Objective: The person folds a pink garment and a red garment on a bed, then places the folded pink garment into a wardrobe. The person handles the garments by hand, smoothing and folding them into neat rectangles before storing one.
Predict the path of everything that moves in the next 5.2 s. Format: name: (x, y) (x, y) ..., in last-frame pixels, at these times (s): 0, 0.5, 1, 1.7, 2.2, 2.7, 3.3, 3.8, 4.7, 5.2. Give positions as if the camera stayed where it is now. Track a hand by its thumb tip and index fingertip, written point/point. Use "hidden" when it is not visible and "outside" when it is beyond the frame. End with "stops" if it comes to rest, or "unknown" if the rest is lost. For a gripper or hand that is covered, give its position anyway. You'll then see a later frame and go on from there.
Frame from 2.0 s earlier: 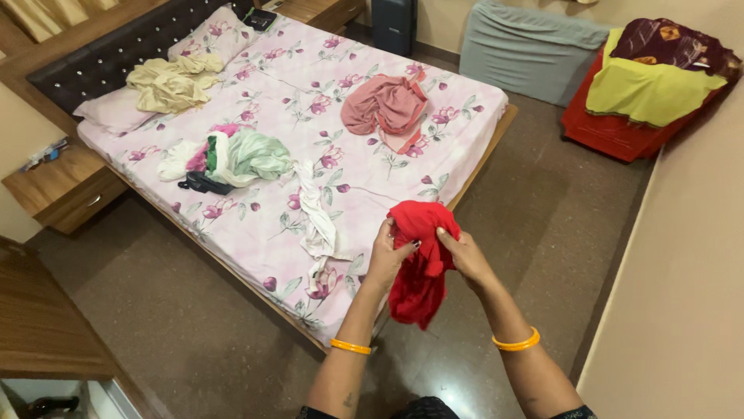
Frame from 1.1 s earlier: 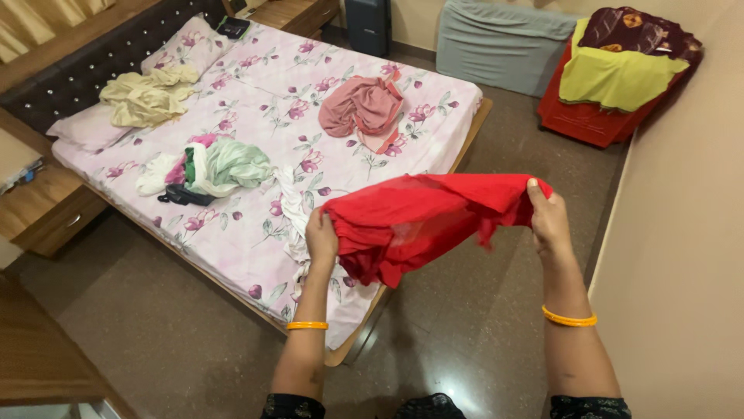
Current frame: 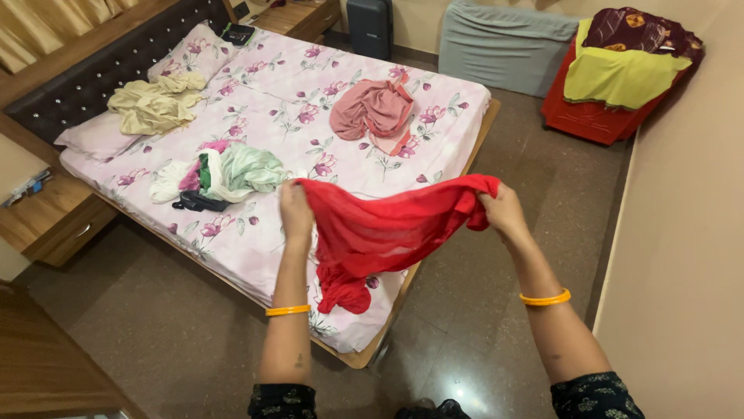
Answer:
red garment: (378, 227) (410, 252) (547, 203) (463, 226) (477, 249) (546, 248) (516, 264) (456, 255) (384, 263) (384, 255)
left hand: (298, 188)/(304, 182) (408, 205)/(413, 200) (371, 261)/(389, 268) (455, 199)/(462, 189) (451, 199)/(442, 226) (457, 193)/(458, 215) (487, 220)/(474, 235) (368, 202)/(374, 212) (244, 266)/(251, 266) (235, 261)/(239, 265)
right hand: (478, 191)/(471, 185) (423, 231)/(416, 220) (673, 192)/(652, 172) (510, 271)/(509, 264) (539, 229)/(518, 218) (674, 215)/(642, 197) (547, 228)/(527, 223) (538, 215)/(528, 215) (496, 158)/(488, 162) (478, 137)/(472, 133)

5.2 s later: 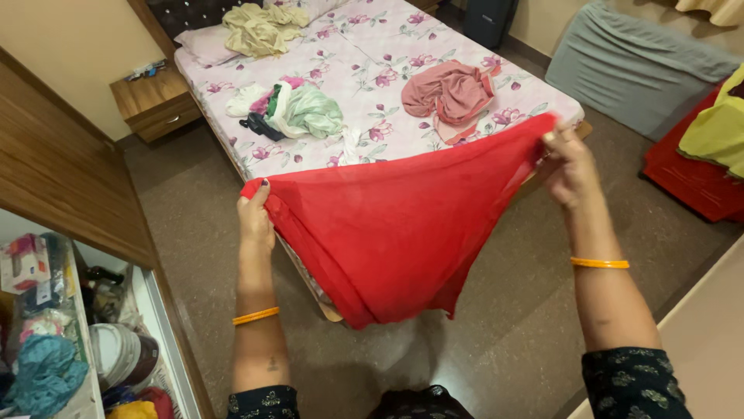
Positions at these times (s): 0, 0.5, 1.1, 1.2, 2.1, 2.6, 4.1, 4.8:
red garment: (395, 227) (383, 231) (391, 209) (399, 219) (413, 218) (426, 251) (443, 311) (436, 269)
left hand: (266, 182)/(268, 187) (259, 194)/(263, 196) (207, 193)/(213, 181) (215, 200)/(226, 200) (225, 224)/(209, 187) (208, 273)/(206, 268) (413, 240)/(430, 244) (426, 241)/(430, 230)
right hand: (536, 146)/(532, 141) (549, 125)/(545, 125) (609, 109)/(623, 83) (586, 122)/(598, 96) (601, 128)/(602, 101) (633, 176)/(631, 170) (427, 257)/(429, 236) (448, 212)/(445, 205)

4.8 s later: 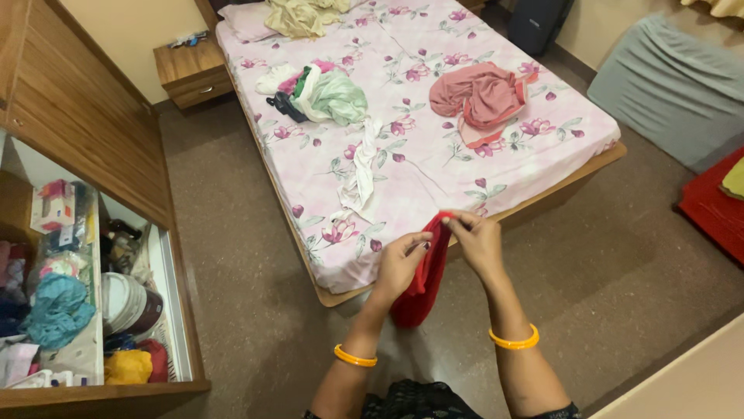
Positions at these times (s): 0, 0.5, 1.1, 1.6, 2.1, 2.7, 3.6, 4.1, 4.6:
red garment: (428, 277) (421, 256) (442, 273) (448, 274) (455, 270) (412, 245) (424, 282) (415, 316) (406, 311)
left hand: (422, 248)/(429, 238) (416, 267)/(402, 250) (386, 258)/(387, 254) (369, 251)/(376, 249) (355, 258)/(357, 254) (326, 210)/(320, 204) (322, 241)/(327, 236) (408, 256)/(406, 258) (409, 252)/(419, 257)
right hand: (448, 222)/(447, 214) (450, 210)/(448, 201) (504, 216)/(504, 207) (539, 224)/(537, 216) (547, 224)/(543, 218) (545, 189)/(541, 188) (534, 222)/(526, 224) (424, 251)/(424, 245) (422, 260)/(427, 243)

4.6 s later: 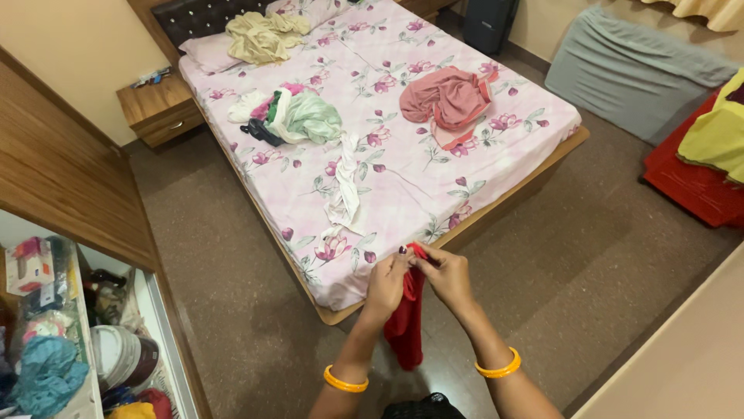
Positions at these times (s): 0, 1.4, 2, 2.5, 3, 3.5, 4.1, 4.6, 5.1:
red garment: (407, 312) (414, 269) (407, 233) (411, 227) (430, 223) (468, 224) (472, 237) (398, 252) (384, 251)
left hand: (401, 253)/(412, 257) (384, 221)/(390, 218) (382, 253)/(375, 239) (382, 272)/(412, 287) (388, 264)/(426, 274) (401, 256)/(413, 250) (351, 235)/(358, 224) (337, 217)/(350, 205) (360, 215)/(374, 210)
right hand: (415, 259)/(418, 242) (416, 236)/(422, 223) (431, 168)/(419, 164) (442, 154)/(437, 150) (474, 161)/(463, 135) (533, 184)/(509, 156) (603, 217)/(591, 199) (489, 276)/(485, 279) (438, 241)/(423, 246)

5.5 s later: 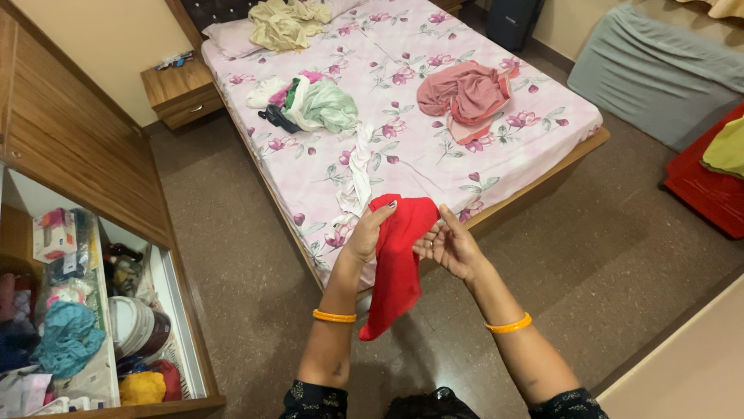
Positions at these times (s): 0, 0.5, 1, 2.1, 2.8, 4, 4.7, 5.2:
red garment: (395, 256) (401, 252) (413, 245) (407, 242) (402, 224) (406, 238) (395, 226) (397, 229)
left hand: (390, 206)/(401, 201) (395, 210)/(408, 208) (395, 225)/(408, 216) (383, 197)/(388, 189) (384, 186)/(385, 186) (382, 204)/(367, 195) (379, 190)/(376, 177) (384, 205)/(377, 184)
right hand: (445, 208)/(418, 222) (443, 208)/(412, 222) (439, 185)/(431, 187) (440, 198)/(432, 198) (433, 180)/(428, 170) (427, 191)/(420, 187) (422, 191)/(417, 176) (421, 208)/(415, 186)

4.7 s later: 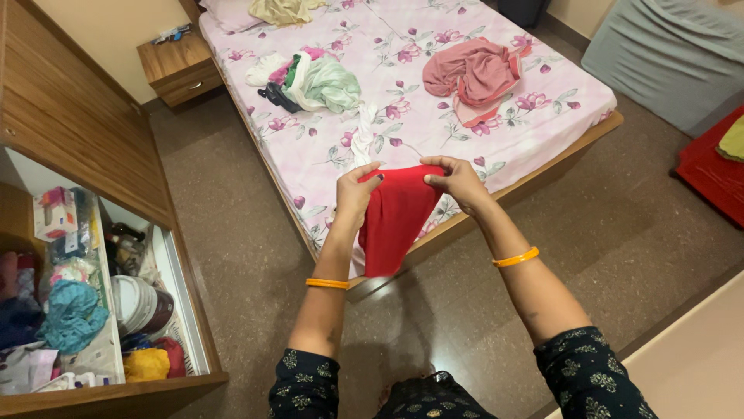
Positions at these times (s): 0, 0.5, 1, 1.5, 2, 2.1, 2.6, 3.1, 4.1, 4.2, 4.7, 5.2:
red garment: (398, 214) (400, 217) (407, 229) (402, 225) (405, 230) (406, 232) (402, 233) (409, 240) (403, 266) (408, 264) (415, 240) (415, 197)
left hand: (382, 177)/(379, 163) (387, 192)/(380, 170) (386, 203)/(378, 182) (381, 198)/(379, 188) (380, 196)/(376, 198) (380, 195)/(375, 198) (385, 200)/(375, 201) (382, 216)/(399, 208) (392, 233)/(422, 226) (394, 229)/(420, 220) (382, 192)/(383, 173) (413, 243)/(387, 205)
right hand: (426, 179)/(422, 163) (425, 196)/(420, 173) (428, 196)/(425, 181) (428, 192)/(427, 188) (428, 193)/(429, 192) (429, 193)/(431, 192) (433, 196)/(430, 191) (436, 203)/(432, 196) (407, 244)/(405, 225) (406, 241)/(409, 227) (413, 190)/(408, 204) (427, 158)/(416, 163)

